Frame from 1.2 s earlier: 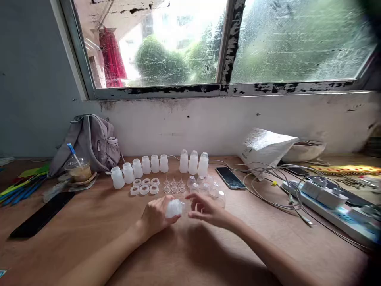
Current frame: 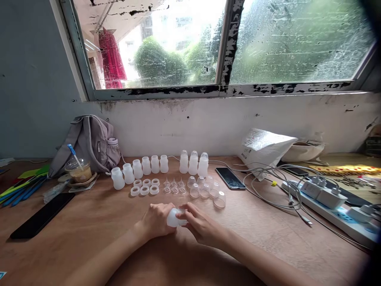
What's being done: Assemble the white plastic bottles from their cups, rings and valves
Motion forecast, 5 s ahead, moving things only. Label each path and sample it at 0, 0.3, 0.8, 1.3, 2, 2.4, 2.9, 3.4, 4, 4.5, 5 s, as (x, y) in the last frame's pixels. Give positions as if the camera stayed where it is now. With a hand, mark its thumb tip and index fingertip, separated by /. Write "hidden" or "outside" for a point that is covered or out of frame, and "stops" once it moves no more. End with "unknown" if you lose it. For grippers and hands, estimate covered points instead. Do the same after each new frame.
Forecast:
white plastic bottle body: (171, 218) (169, 210) (170, 212) (169, 211) (170, 209) (170, 202) (165, 195) (162, 195) (171, 165) stops
white screw ring: (180, 218) (177, 209) (179, 211) (178, 210) (179, 207) (186, 199) (187, 212) stops
clear silicone nipple valve: (183, 208) (183, 208) (185, 210) (185, 209) (186, 206) (191, 198) (189, 208) (187, 208) stops
left hand: (174, 224)/(173, 214) (170, 214)/(169, 205) (172, 216)/(170, 207) (171, 216)/(169, 206) (176, 217)/(173, 201) (175, 210)/(173, 194) (170, 202)/(166, 189) (170, 201)/(166, 187) (162, 200)/(165, 194) (164, 202)/(168, 196) (168, 208)/(172, 201)
right hand: (186, 224)/(177, 218) (185, 211)/(184, 209) (189, 208)/(190, 215) (189, 208)/(189, 213) (190, 205)/(190, 209) (195, 198)/(193, 199) (190, 205)/(188, 203) (169, 191)/(169, 192) (174, 161)/(174, 160) (173, 160)/(172, 158) (189, 211)/(187, 206)

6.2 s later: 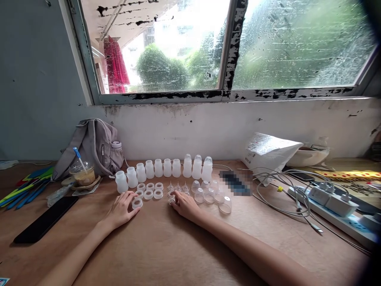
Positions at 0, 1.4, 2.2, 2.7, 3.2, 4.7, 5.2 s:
white plastic bottle body: (188, 170) (177, 176) (181, 216) (180, 213) (175, 212) (180, 219) (179, 217)
white screw ring: (188, 161) (187, 171) (188, 211) (186, 212) (180, 207) (188, 217) (187, 214)
clear silicone nipple valve: hidden hidden (192, 209) (191, 211) (185, 204) (193, 216) (193, 211)
clear dome cap: (189, 157) (193, 169) (193, 209) (194, 211) (214, 202) (214, 207) (214, 207)
left hand: (139, 207)/(139, 197) (171, 201)/(171, 189) (189, 222)/(184, 205) (194, 226)/(184, 202) (183, 219)/(179, 203) (189, 231)/(184, 218) (188, 230)/(182, 218)
right hand: (173, 202)/(171, 196) (190, 171)/(191, 163) (191, 215)/(192, 210) (193, 217)/(190, 208) (213, 204)/(211, 199) (191, 228)/(186, 211) (195, 216)/(192, 210)

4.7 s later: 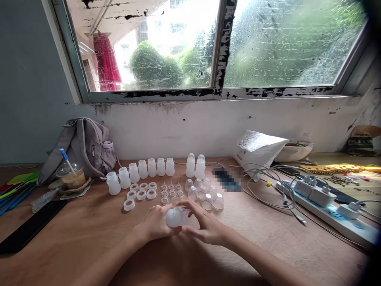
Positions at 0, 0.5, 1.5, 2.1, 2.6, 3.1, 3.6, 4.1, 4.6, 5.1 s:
white plastic bottle body: (172, 218) (171, 217) (161, 205) (170, 209) (182, 171) (177, 170) stops
white screw ring: (180, 216) (179, 213) (185, 215) (183, 222) (183, 222) (183, 222) (183, 222) (188, 229) (181, 222) (172, 218)
clear silicone nipple valve: (185, 214) (185, 210) (188, 210) (184, 219) (184, 219) (184, 218) (184, 219) (188, 226) (182, 219) (175, 215)
left hand: (181, 230)/(176, 217) (180, 229)/(174, 217) (168, 204)/(167, 195) (174, 219)/(174, 199) (170, 209)/(170, 193) (179, 226)/(182, 211) (180, 231)/(183, 215) (180, 231)/(180, 224) (181, 230)/(179, 217) (174, 221)/(176, 210)
right hand: (182, 227)/(178, 210) (186, 215)/(184, 208) (188, 209)/(189, 211) (184, 209)/(183, 209) (190, 170)/(188, 170) (178, 163)/(178, 165) (178, 161)/(177, 161) (181, 205)/(183, 212) (184, 201)/(184, 210) (179, 219)/(177, 216)

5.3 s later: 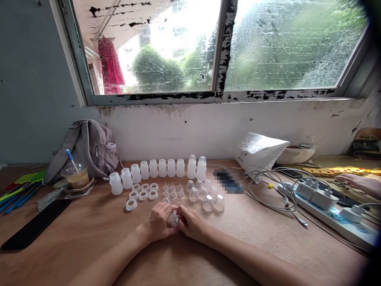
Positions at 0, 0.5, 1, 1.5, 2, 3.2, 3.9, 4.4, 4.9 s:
white screw ring: (173, 219) (164, 218) (148, 209) (141, 207) (143, 205) hidden (143, 204) stops
clear silicone nipple valve: (176, 217) (178, 214) (175, 202) stops
white plastic bottle body: (191, 171) (191, 171) (191, 171) (191, 171) (191, 171) (191, 171) (172, 213) (171, 216) (169, 213)
white screw ring: (192, 162) (192, 162) (192, 162) (192, 162) (192, 162) hidden (180, 209) (178, 212) (173, 209)
clear dome cap: (192, 157) (192, 157) (192, 157) (192, 157) (192, 157) hidden (184, 206) (184, 210) (197, 200)
left hand: (176, 224)/(178, 212) (170, 223)/(166, 214) (155, 203)/(149, 208) (144, 190)/(141, 205) (145, 190)/(144, 203) (161, 207)/(163, 207) (178, 219)/(175, 196) (179, 221)/(177, 205) (172, 216)/(173, 204)
right hand: (181, 221)/(178, 219) (185, 216)/(177, 211) (182, 212)/(172, 202) (178, 210)/(172, 201) (179, 208)/(173, 200) (191, 160)/(190, 154) (183, 214)/(184, 205) (184, 217)/(180, 205) (194, 202)/(195, 196)

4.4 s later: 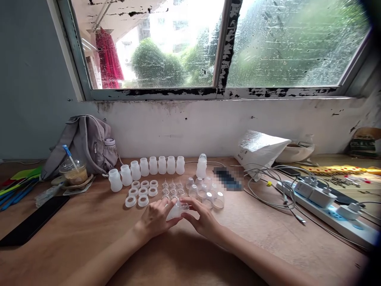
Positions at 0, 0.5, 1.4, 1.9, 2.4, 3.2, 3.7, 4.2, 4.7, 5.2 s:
white plastic bottle body: (172, 213) (169, 211) (173, 218) (172, 220) (172, 218) (171, 216) (170, 214) (166, 205) (166, 204) (191, 163)
white screw ring: (178, 209) (173, 206) (180, 215) (180, 219) (180, 216) (179, 214) (178, 213) (184, 213) (185, 224) (185, 224)
clear silicone nipple valve: (183, 207) (177, 201) (185, 214) (185, 214) (185, 215) (184, 213) (184, 210) (188, 210) (187, 214) (186, 219)
clear dome cap: (185, 207) (198, 197) (197, 202) stops
left hand: (180, 218)/(177, 202) (172, 213)/(173, 201) (184, 223)/(173, 212) (185, 230)/(173, 216) (186, 230)/(172, 215) (184, 230)/(172, 213) (180, 231)/(174, 210) (173, 218)/(171, 199) (170, 210)/(168, 194) (176, 212)/(175, 194)
right hand: (184, 214)/(181, 202) (194, 199)/(195, 193) (180, 218)/(179, 215) (185, 225)/(175, 215) (183, 222)/(179, 214) (185, 208)/(191, 218) (187, 207)/(192, 214) (189, 208)/(190, 209) (176, 209)/(173, 205) (200, 159)/(197, 160)

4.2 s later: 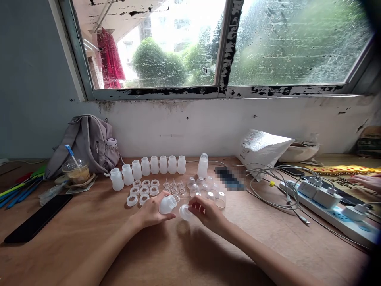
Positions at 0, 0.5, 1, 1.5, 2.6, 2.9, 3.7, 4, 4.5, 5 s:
white plastic bottle body: (167, 204) (167, 203) (191, 162) (191, 167) stops
white screw ring: (185, 212) (185, 223) (185, 223) (186, 222) (164, 201) (165, 204) (157, 202) (155, 200) stops
clear silicone nipple valve: (189, 209) (188, 213) (187, 218) (187, 218) (168, 198) (168, 200) (184, 197) stops
left hand: (174, 217)/(171, 199) (171, 209)/(169, 193) (177, 211)/(175, 194) (184, 228)/(185, 217) (167, 205)/(165, 197) (169, 206)/(164, 201) (161, 203)/(158, 203) (158, 200)/(158, 198) (158, 199)/(162, 194) (160, 199)/(164, 193)
right hand: (189, 207)/(191, 208) (177, 209)/(174, 204) (201, 159)/(198, 160) (193, 160)/(192, 163) (170, 201)/(168, 197) (175, 200)/(171, 201) (187, 197)/(187, 196) (186, 198)/(188, 197) (201, 165)/(203, 154) (204, 162)/(208, 150)

